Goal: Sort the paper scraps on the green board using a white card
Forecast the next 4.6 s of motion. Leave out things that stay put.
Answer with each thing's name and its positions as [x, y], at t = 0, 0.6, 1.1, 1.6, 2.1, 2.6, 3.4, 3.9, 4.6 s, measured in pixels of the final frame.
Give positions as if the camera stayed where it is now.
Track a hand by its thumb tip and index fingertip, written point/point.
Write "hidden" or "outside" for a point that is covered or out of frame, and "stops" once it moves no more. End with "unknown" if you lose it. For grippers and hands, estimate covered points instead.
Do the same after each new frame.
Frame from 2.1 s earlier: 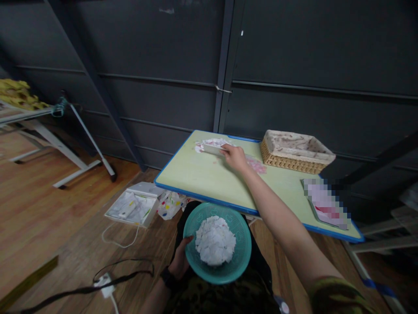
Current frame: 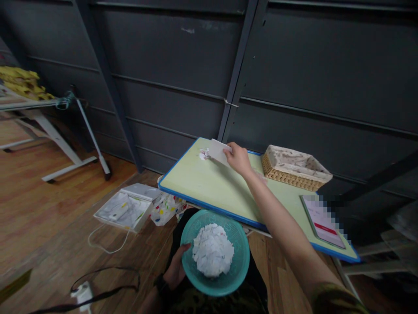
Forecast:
white card: [219, 152] [213, 151] [216, 151] [218, 155] [217, 162] [215, 162] [210, 162] [210, 163] [205, 166]
teal plastic basket of white scraps: [215, 253] [218, 256] [218, 256] [217, 255] [201, 254] [196, 246] [194, 242] [192, 238] [192, 235]
small bunch of white paper scraps: hidden [204, 161] [206, 162] [204, 164] [203, 167] [202, 169] [201, 169] [200, 171] [196, 176]
left hand: [191, 245]/[200, 239] [193, 247]/[201, 243] [195, 247]/[202, 243] [193, 247]/[200, 242] [170, 240]/[178, 233] [169, 233]/[175, 230] [168, 231]/[172, 223] [166, 229]/[169, 230] [164, 225]/[166, 227]
right hand: [227, 151]/[226, 147] [218, 147]/[216, 144] [221, 148]/[219, 144] [222, 150]/[221, 148] [224, 159]/[222, 155] [222, 161]/[221, 158] [217, 162]/[214, 158] [218, 163]/[215, 160] [214, 166]/[211, 165]

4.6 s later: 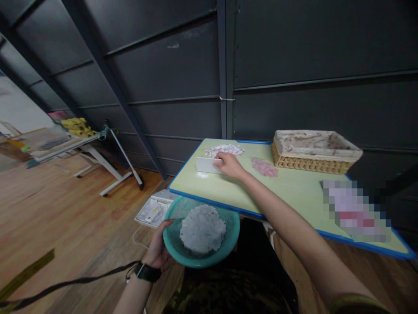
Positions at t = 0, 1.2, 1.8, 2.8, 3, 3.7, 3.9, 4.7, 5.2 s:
white card: [208, 165] [205, 186] [211, 181] [225, 156] [230, 157] [213, 184] [223, 175] [222, 178] [222, 151]
teal plastic basket of white scraps: [202, 229] [201, 229] [201, 230] [206, 233] stops
small bunch of white paper scraps: [202, 175] [194, 200] hidden hidden hidden hidden hidden hidden hidden
right hand: [216, 163]/[215, 163] [210, 183]/[208, 180] [219, 176]/[216, 174] [231, 152]/[231, 151] [233, 152]/[234, 152] [216, 175]/[217, 176] [225, 167]/[226, 166] [224, 170]/[226, 169] [231, 148]/[232, 149]

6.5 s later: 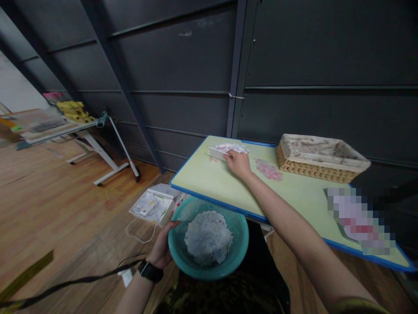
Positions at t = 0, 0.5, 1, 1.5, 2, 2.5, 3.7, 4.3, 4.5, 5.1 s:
white card: [219, 155] [218, 153] [208, 146] [209, 153] [213, 154] [195, 163] [272, 160] [251, 150] [249, 151] [247, 152]
teal plastic basket of white scraps: [208, 238] [209, 240] [207, 242] [206, 243] [207, 245] [201, 238] [214, 251] [213, 246] [223, 245] [217, 241]
left hand: [182, 224]/[185, 225] [182, 225]/[188, 222] [180, 228]/[187, 225] [179, 229]/[185, 227] [180, 229]/[187, 226] [177, 227]/[181, 224] [191, 235]/[194, 232] [191, 233]/[193, 228] [200, 230]/[203, 227] [196, 227]/[199, 225]
right hand: [225, 156]/[226, 156] [225, 154]/[226, 155] [214, 146]/[215, 149] [215, 153]/[217, 155] [220, 154]/[221, 156] [205, 170]/[204, 170] [279, 159]/[279, 163] [256, 147]/[258, 149] [254, 151]/[256, 154] [255, 151]/[256, 155]

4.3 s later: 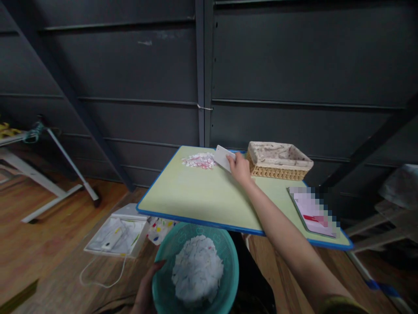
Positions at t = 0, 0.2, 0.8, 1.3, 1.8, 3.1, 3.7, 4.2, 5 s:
white card: [224, 159] [222, 160] [221, 161] [220, 162] [228, 163] [222, 175] [203, 191] [217, 163] [197, 157]
teal plastic basket of white scraps: [196, 270] [207, 266] [200, 264] [197, 267] [195, 267] [198, 261] [197, 263] [193, 262] [200, 269]
left hand: [169, 263]/[172, 254] [179, 256]/[183, 250] [174, 254]/[178, 250] [171, 256]/[174, 253] [168, 256]/[174, 251] [169, 252]/[173, 251] [164, 251]/[170, 240] [163, 252]/[168, 251] [171, 258]/[177, 257]
right hand: [229, 156]/[231, 157] [227, 160]/[229, 163] [228, 160]/[230, 163] [228, 159]/[230, 163] [234, 157]/[236, 163] [224, 164]/[230, 169] [210, 181]/[209, 184] [221, 164]/[223, 160] [202, 159]/[204, 160]

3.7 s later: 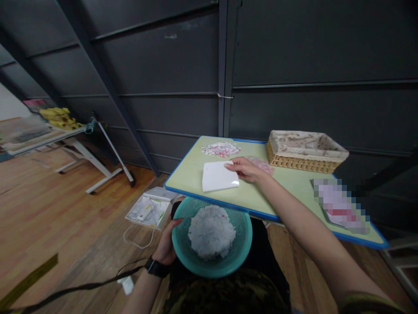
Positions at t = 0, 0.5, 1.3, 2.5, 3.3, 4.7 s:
white card: [219, 176] [235, 152] [216, 146] [209, 147] [212, 150] [215, 149]
small bunch of white paper scraps: hidden hidden hidden [198, 155] [199, 159] [201, 168]
left hand: [185, 221]/[190, 215] [185, 223]/[188, 223] [191, 229]/[195, 230] stops
right hand: [226, 167]/[225, 170] [238, 152]/[241, 149] [220, 148]/[222, 149] [214, 147]/[215, 148] [217, 150]/[219, 151] [221, 149]/[224, 151]

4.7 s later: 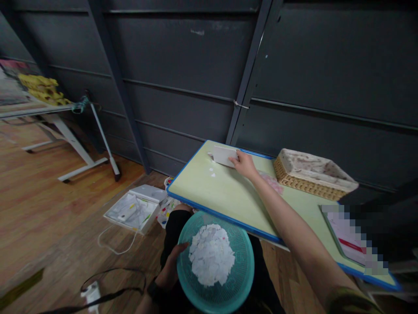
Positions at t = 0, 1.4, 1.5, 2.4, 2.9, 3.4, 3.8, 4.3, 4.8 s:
white card: [225, 157] [228, 168] [229, 166] [235, 166] [232, 164] [220, 170] [217, 175] [208, 195] [244, 158]
teal plastic basket of white scraps: [216, 261] [214, 260] [213, 259] [213, 260] [213, 260] [205, 252] [200, 245] [199, 247] [200, 253]
small bunch of white paper scraps: [212, 173] [212, 173] [212, 173] [212, 173] [212, 173] [213, 181] [211, 188] hidden hidden
left hand: [189, 244]/[196, 243] [188, 243]/[195, 241] [187, 243]/[195, 241] [187, 243]/[193, 244] [188, 244]/[192, 245] [179, 238]/[185, 233] [173, 234]/[178, 228] [171, 234]/[174, 232] [175, 237]/[179, 234]
right hand: [231, 158]/[233, 160] [233, 170]/[234, 167] [235, 169]/[235, 166] [241, 166]/[241, 165] [239, 166]/[238, 164] [224, 175]/[225, 171] [223, 180]/[223, 175] [219, 197]/[216, 191] [249, 162]/[248, 159]

